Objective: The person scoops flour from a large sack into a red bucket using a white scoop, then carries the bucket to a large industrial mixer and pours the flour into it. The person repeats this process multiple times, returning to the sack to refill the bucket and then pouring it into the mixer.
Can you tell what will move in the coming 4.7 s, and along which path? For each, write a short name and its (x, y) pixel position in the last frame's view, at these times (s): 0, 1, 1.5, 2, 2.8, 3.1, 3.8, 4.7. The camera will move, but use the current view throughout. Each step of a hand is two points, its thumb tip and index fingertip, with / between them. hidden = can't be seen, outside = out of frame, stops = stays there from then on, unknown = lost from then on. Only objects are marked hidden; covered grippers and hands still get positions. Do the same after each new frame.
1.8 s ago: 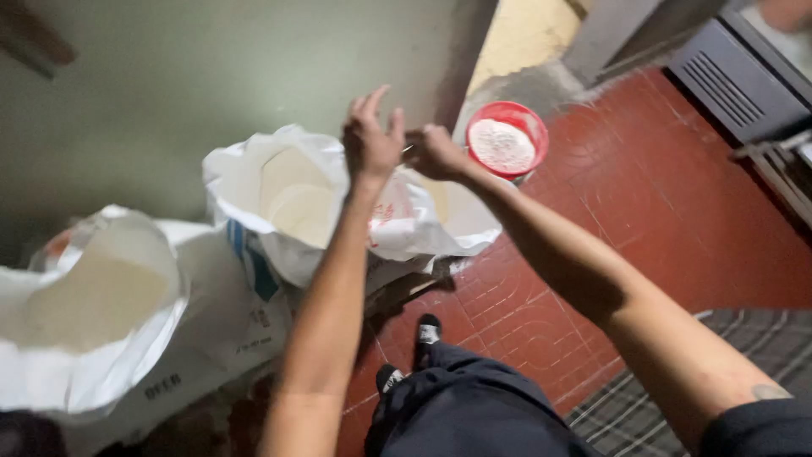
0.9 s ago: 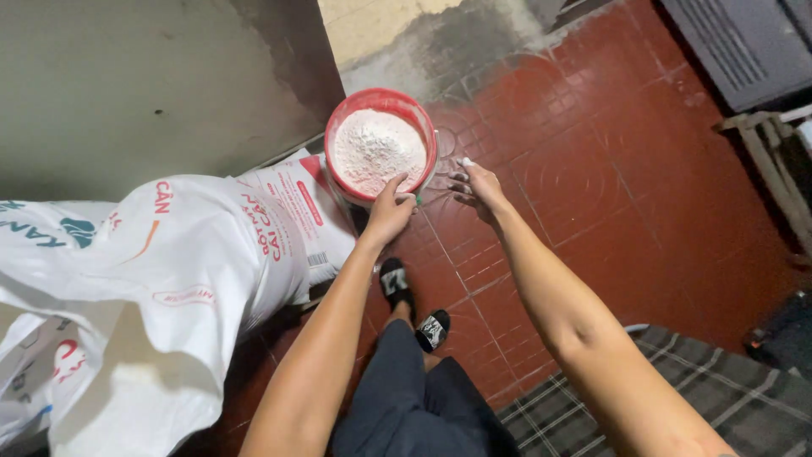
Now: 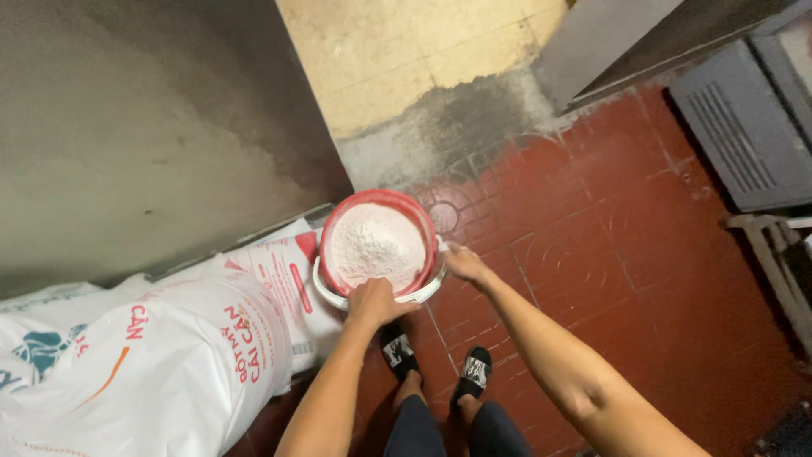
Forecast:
red bucket with white handle: (378, 248) (505, 14) outside outside outside outside outside outside
left hand: (416, 309)/(385, 300) (461, 19)/(470, 5) outside outside outside outside outside outside
right hand: (440, 246)/(438, 242) outside outside outside outside outside outside outside

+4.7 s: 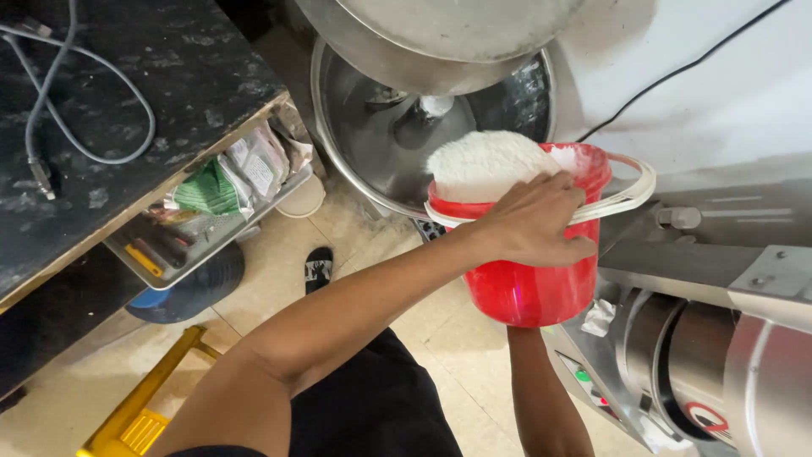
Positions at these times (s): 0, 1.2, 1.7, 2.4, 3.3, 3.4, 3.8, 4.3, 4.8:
red bucket with white handle: (523, 235) (524, 199) (519, 221) (519, 212) (514, 228) (545, 262) outside outside outside
left hand: (581, 250)/(560, 222) (478, 180)/(447, 150) (452, 183)/(440, 173) (444, 164)/(443, 171) (454, 164)/(442, 168) (494, 199)/(474, 184) outside outside outside
right hand: (538, 257)/(509, 241) (597, 210)/(560, 190) (611, 232)/(586, 220) (632, 229)/(589, 223) (600, 296)/(555, 272) (609, 339)/(575, 304) outside outside outside

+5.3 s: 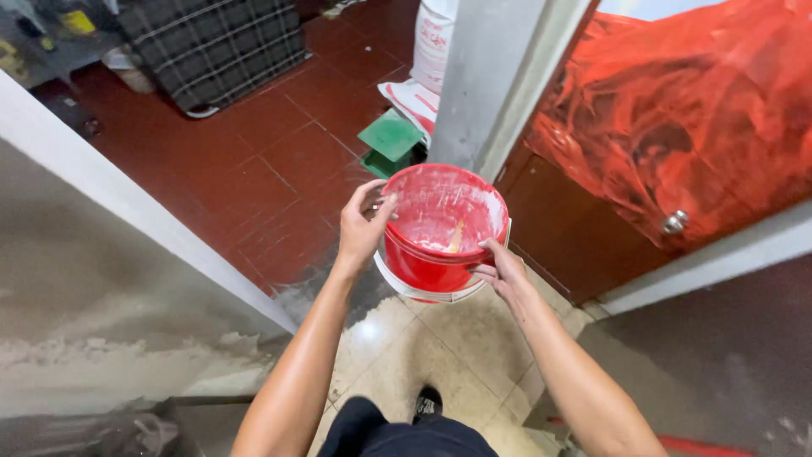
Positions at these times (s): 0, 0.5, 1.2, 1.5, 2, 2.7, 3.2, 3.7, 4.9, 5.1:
red bucket with white handle: (443, 228) (384, 130) (396, 126) (404, 124) (395, 104) stops
white plastic scoop: hidden hidden hidden hidden hidden outside outside outside (498, 16) (505, 17)
white flour sack with blue print: hidden outside outside outside outside outside outside outside (498, 6) (500, 5)
left hand: (393, 196)/(387, 180) (316, 61)/(316, 61) (333, 15)/(338, 22) (332, 10)/(337, 17) outside outside outside outside outside outside
right hand: (485, 239)/(479, 244) (408, 139)/(404, 146) (389, 132)/(390, 138) (385, 133)/(385, 137) (371, 86)/(374, 99) outside outside outside (493, 19)/(512, 24) (495, 18)/(511, 28)

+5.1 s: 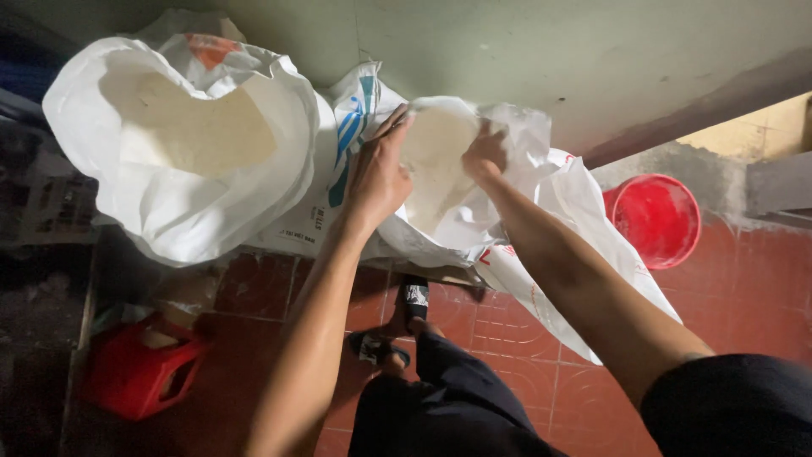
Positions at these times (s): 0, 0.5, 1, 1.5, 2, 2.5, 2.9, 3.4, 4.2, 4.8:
white plastic scoop: (444, 155) (427, 162) (436, 155) (424, 197) (413, 187) (443, 190) (456, 172) (479, 179) (655, 202) (711, 226)
white flour sack with blue print: (438, 171) (440, 177) (447, 178) (442, 183) (437, 179) (436, 173) (438, 168) (431, 160) (404, 150) (404, 150)
left hand: (395, 167)/(407, 115) (390, 174)/(403, 112) (396, 180)/(405, 114) (414, 177)/(415, 109) (387, 173)/(404, 120) (471, 134)/(488, 85) (503, 97)/(488, 70) (510, 54)/(499, 64) (628, 101)/(606, 86) (733, 141)/(708, 136)
right hand: (477, 162)/(486, 123) (441, 149)/(420, 112) (463, 167)/(449, 131) (440, 198)/(429, 184) (449, 190)/(439, 178) (475, 184)/(469, 176) (501, 182)/(487, 179) (525, 199)/(505, 198) (697, 247)/(674, 231) (737, 263)/(728, 246)

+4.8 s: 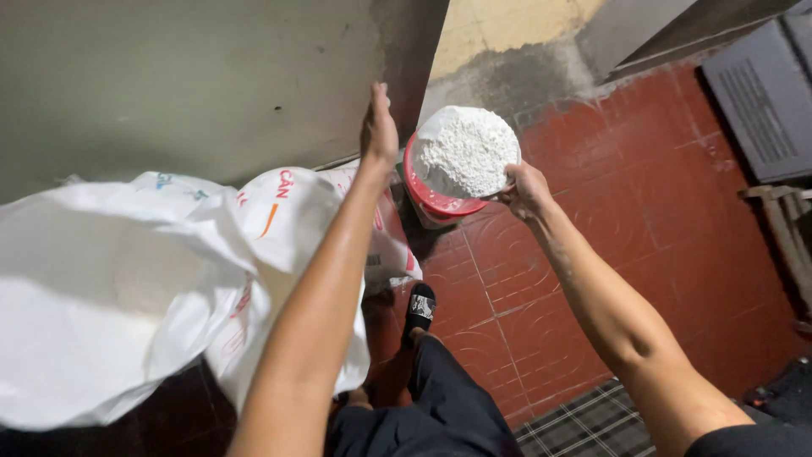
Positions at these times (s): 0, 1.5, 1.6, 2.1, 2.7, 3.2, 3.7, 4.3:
white plastic scoop: (466, 152) (442, 172) (442, 168) (481, 128) (267, 289) (242, 272) (290, 196) (294, 198)
white flour sack with red print: (285, 279) (285, 279) (285, 279) (285, 279) (295, 287) (238, 313) (242, 301) (223, 310)
left hand: (374, 85)/(381, 82) (431, 195)/(413, 187) (432, 191)/(421, 184) (440, 182)/(429, 163) (243, 275)/(244, 272) (96, 359)/(100, 368) (136, 323)/(88, 289) (130, 246)/(130, 252)
right hand: (504, 175)/(494, 160) (467, 170)/(446, 148) (471, 168)/(453, 144) (497, 156)/(511, 120) (345, 263)/(284, 236) (278, 288)/(237, 263) (328, 202)/(296, 157) (313, 207)/(340, 173)

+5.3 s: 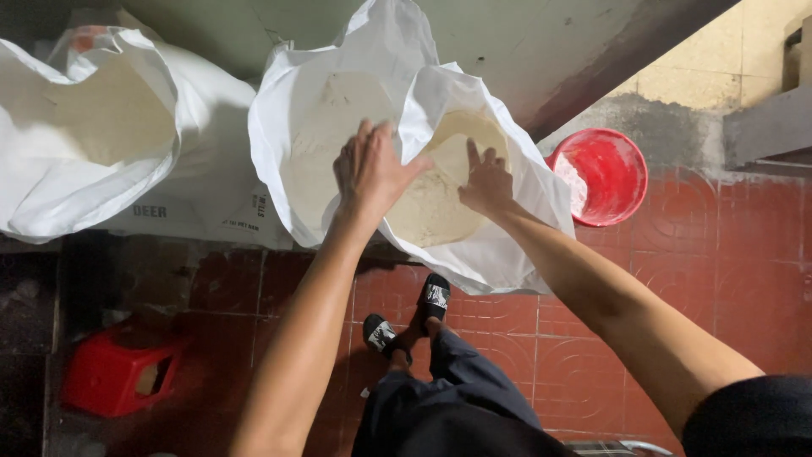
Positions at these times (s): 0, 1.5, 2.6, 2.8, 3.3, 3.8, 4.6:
white plastic scoop: (464, 146) (434, 182) (457, 189) (463, 187) (514, 191) (660, 169) (624, 178)
white flour sack with red print: (469, 184) (461, 183) (470, 183) (471, 179) (466, 201) (456, 195) (456, 195)
left hand: (427, 158)/(389, 126) (467, 225)/(452, 234) (411, 252)/(381, 183) (412, 250)/(382, 181) (422, 229)/(388, 170) (557, 198)/(583, 142) (616, 179)/(606, 144)
right hand: (466, 189)/(475, 138) (474, 201)/(466, 193) (505, 213)/(513, 221) (510, 213)/(521, 223) (572, 225)/(555, 229) (710, 210)/(688, 210) (656, 202)/(648, 190)

